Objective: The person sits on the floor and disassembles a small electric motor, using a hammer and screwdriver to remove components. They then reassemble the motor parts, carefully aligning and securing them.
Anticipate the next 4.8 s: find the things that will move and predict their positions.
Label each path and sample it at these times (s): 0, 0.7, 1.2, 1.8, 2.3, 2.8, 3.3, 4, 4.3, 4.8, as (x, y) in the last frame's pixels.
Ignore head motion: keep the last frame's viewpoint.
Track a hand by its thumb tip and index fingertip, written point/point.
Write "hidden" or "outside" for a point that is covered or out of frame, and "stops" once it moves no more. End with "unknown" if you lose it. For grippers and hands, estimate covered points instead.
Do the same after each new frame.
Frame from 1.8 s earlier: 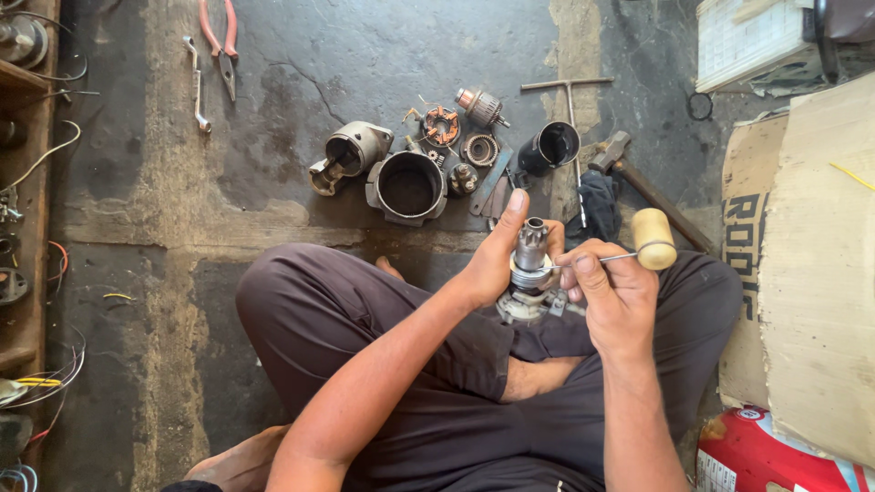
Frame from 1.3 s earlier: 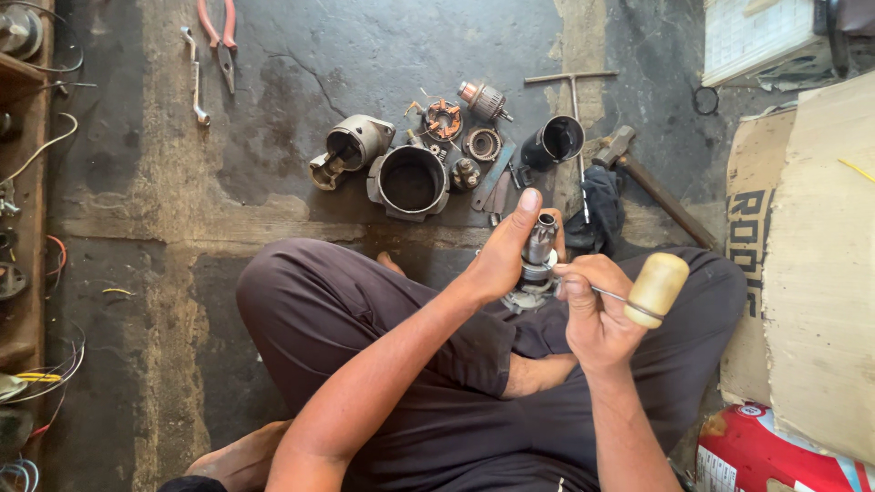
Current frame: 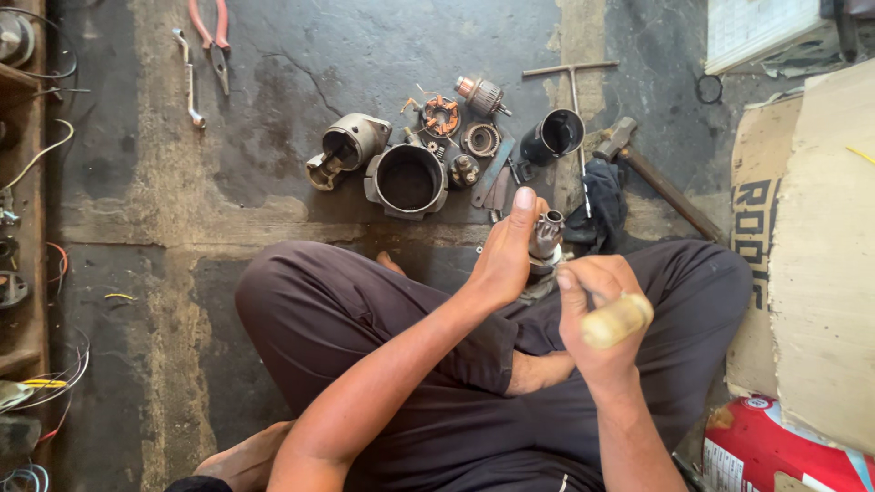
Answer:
metal starter drive gear assembly: (544, 249) (564, 248) (556, 249) (556, 246) (558, 248) (568, 245) (558, 241) (557, 250) (557, 258) (566, 265)
screwdriver with fat cream handle: (608, 317) (675, 237) (667, 263) (612, 322) (615, 331) (585, 325) (577, 323) (675, 279) (673, 308) (685, 268)
left hand: (521, 192)/(545, 231) (606, 292)/(598, 235) (594, 299)/(593, 214) (582, 287)/(573, 205) (569, 257)/(561, 183) (551, 244)/(554, 177) (553, 237)/(542, 174) (574, 250)/(559, 175) (578, 249)/(568, 192) (573, 263)/(583, 204)
right hand: (563, 269)/(568, 271) (617, 243)/(606, 246) (597, 256)/(591, 261) (562, 266)/(575, 267) (563, 271)/(570, 272) (549, 268)/(557, 266) (550, 270)/(558, 267) (594, 264)/(588, 265) (594, 269)/(595, 268) (601, 251)/(597, 253)

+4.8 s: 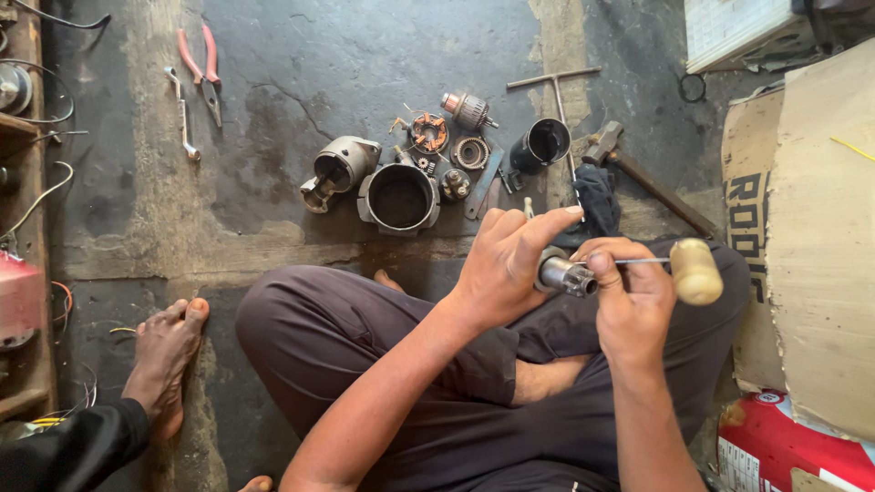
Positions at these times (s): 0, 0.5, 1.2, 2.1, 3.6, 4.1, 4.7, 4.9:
metal starter drive gear assembly: (561, 272) (561, 277) (559, 269) (564, 274) (551, 252) (553, 246) (536, 251) (529, 250)
screwdriver with fat cream handle: (680, 267) (675, 230) (639, 277) (653, 232) (631, 317) (614, 323) (705, 295) (657, 269)
left hand: (568, 268)/(571, 211) (566, 270)/(577, 211) (558, 256)/(583, 206) (556, 247)/(583, 214) (570, 252)/(535, 183) (561, 247)/(535, 180) (554, 237)/(560, 212) (527, 209)/(545, 229)
right hand: (595, 255)/(592, 257) (590, 239)/(587, 239) (570, 259)/(577, 254) (577, 240)/(580, 243) (568, 267)/(573, 270) (552, 269)/(558, 270) (627, 260)/(634, 247) (586, 258)/(585, 248)

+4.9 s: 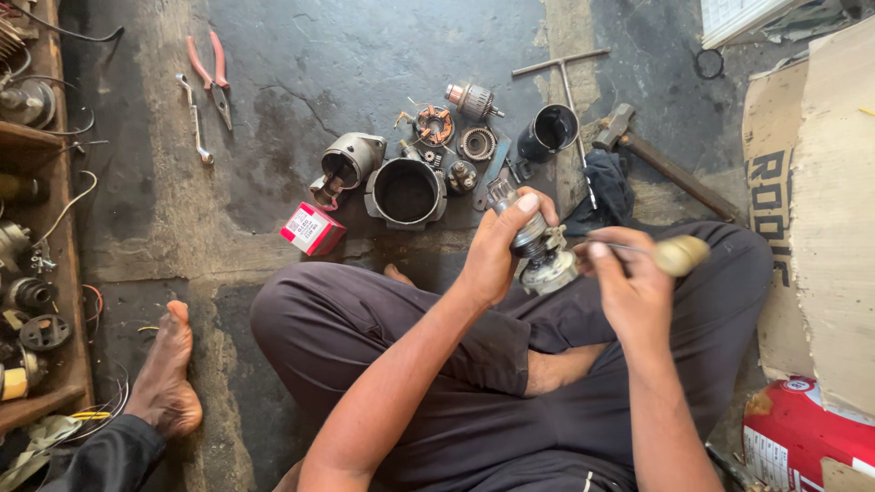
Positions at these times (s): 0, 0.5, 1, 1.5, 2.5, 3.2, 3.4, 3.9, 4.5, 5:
metal starter drive gear assembly: (533, 239) (542, 231) (566, 228) (551, 224) (549, 225) (557, 234) (560, 240) (568, 271) (596, 258) (558, 248)
screwdriver with fat cream handle: (667, 254) (618, 224) (555, 186) stops
left hand: (530, 198)/(549, 218) (528, 196)/(551, 208) (554, 199)/(565, 208) (535, 187)/(561, 211) (531, 186)/(561, 212) (559, 212)/(568, 214) (572, 222)/(578, 216) (593, 288)/(583, 243) (566, 287)/(584, 241) (592, 303)/(594, 250)
right hand: (594, 246)/(593, 236) (586, 262)/(597, 219) (579, 281)/(598, 230) (560, 271)/(577, 224) (546, 264)/(573, 228) (549, 282)/(573, 233) (546, 286)/(573, 231) (544, 302)/(579, 238) (651, 255)/(643, 200) (613, 285)/(624, 230)

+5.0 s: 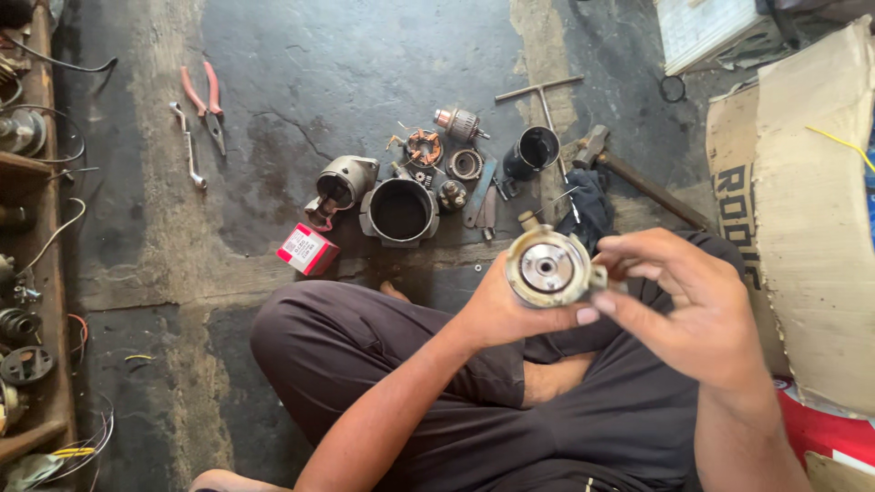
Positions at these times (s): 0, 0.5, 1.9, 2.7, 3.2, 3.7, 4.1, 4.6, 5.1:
metal starter drive gear assembly: (550, 268) (544, 276) (524, 251) (532, 255) stops
screwdriver with fat cream handle: (535, 216) (535, 216) (712, 210) (629, 216) (630, 214) (612, 211) (655, 233) (643, 240) (670, 262)
left hand: (584, 319)/(582, 269) (582, 317)/(579, 274) (564, 277)/(542, 213) (570, 282)/(549, 214) (569, 286)/(551, 219) (570, 286)/(550, 217) (563, 280)/(547, 213) stops
right hand: (602, 300)/(609, 249) (598, 294)/(602, 262) (658, 230)/(637, 223) (600, 233)/(580, 229) (600, 231)/(578, 230) (592, 228)/(574, 228) (588, 254)/(573, 248) (592, 252)/(579, 243) (590, 263)/(581, 251)

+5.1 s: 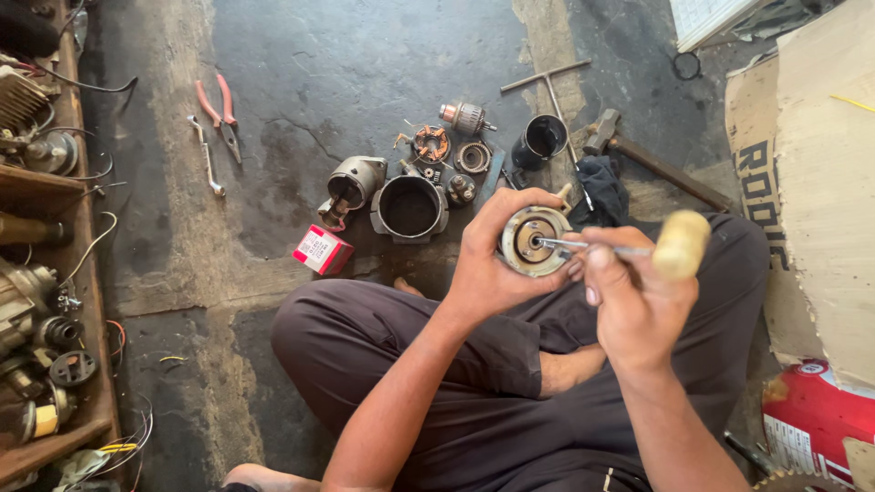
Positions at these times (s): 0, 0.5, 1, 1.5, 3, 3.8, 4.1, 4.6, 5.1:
metal starter drive gear assembly: (536, 241) (526, 234) (526, 231) (520, 226) (451, 195) (501, 216) (516, 220) (526, 236) (534, 239)
screwdriver with fat cream handle: (664, 247) (570, 335) (563, 336) (562, 324) (562, 203) (544, 259) stops
dark blue rag: (599, 191) (599, 191) (599, 191) (599, 191) (599, 191) (587, 212) (584, 278) (539, 254) (604, 264)
left hand: (573, 264)/(553, 199) (572, 253)/(539, 193) (574, 249)/(536, 190) (568, 240)/(524, 185) (501, 201)/(452, 157) (543, 234)/(512, 176) (552, 238)/(525, 182) (548, 247)/(538, 197) (568, 258)/(545, 194)
right hand: (596, 250)/(587, 238) (533, 283)/(534, 273) (534, 282)/(529, 274) (531, 265)/(523, 260) (537, 207)/(535, 197) (618, 200)/(631, 188) (655, 228)/(652, 225) (530, 274)/(542, 251) (629, 262)/(624, 235)

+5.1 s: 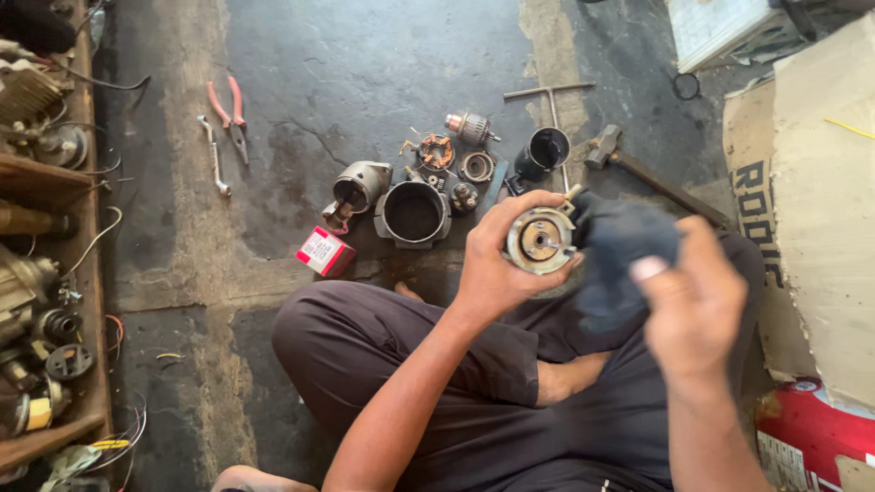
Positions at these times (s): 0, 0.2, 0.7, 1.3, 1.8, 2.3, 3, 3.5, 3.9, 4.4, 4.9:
metal starter drive gear assembly: (541, 241) (543, 245) (537, 245) (499, 214) (401, 193) (366, 192) (503, 210) (534, 241) stops
dark blue rag: (623, 253) (590, 231) (562, 287) (679, 216) (618, 172) stops
left hand: (574, 261)/(554, 197) (572, 267)/(562, 203) (529, 237)/(550, 198) (545, 233)/(515, 173) (452, 197)/(407, 150) (415, 194)/(369, 144) (538, 230)/(510, 176) (565, 260)/(546, 197) (564, 263)/(548, 198) (557, 256)/(549, 201) (556, 255)/(547, 200)
right hand: (634, 266)/(630, 240) (577, 285)/(570, 262) (570, 281)/(549, 247) (746, 217)/(763, 195) (534, 225)/(533, 215) (452, 186)/(439, 173) (542, 158)/(546, 138) (555, 263)/(564, 232) (552, 268)/(559, 231) (544, 260)/(567, 239) (544, 259)/(564, 239)

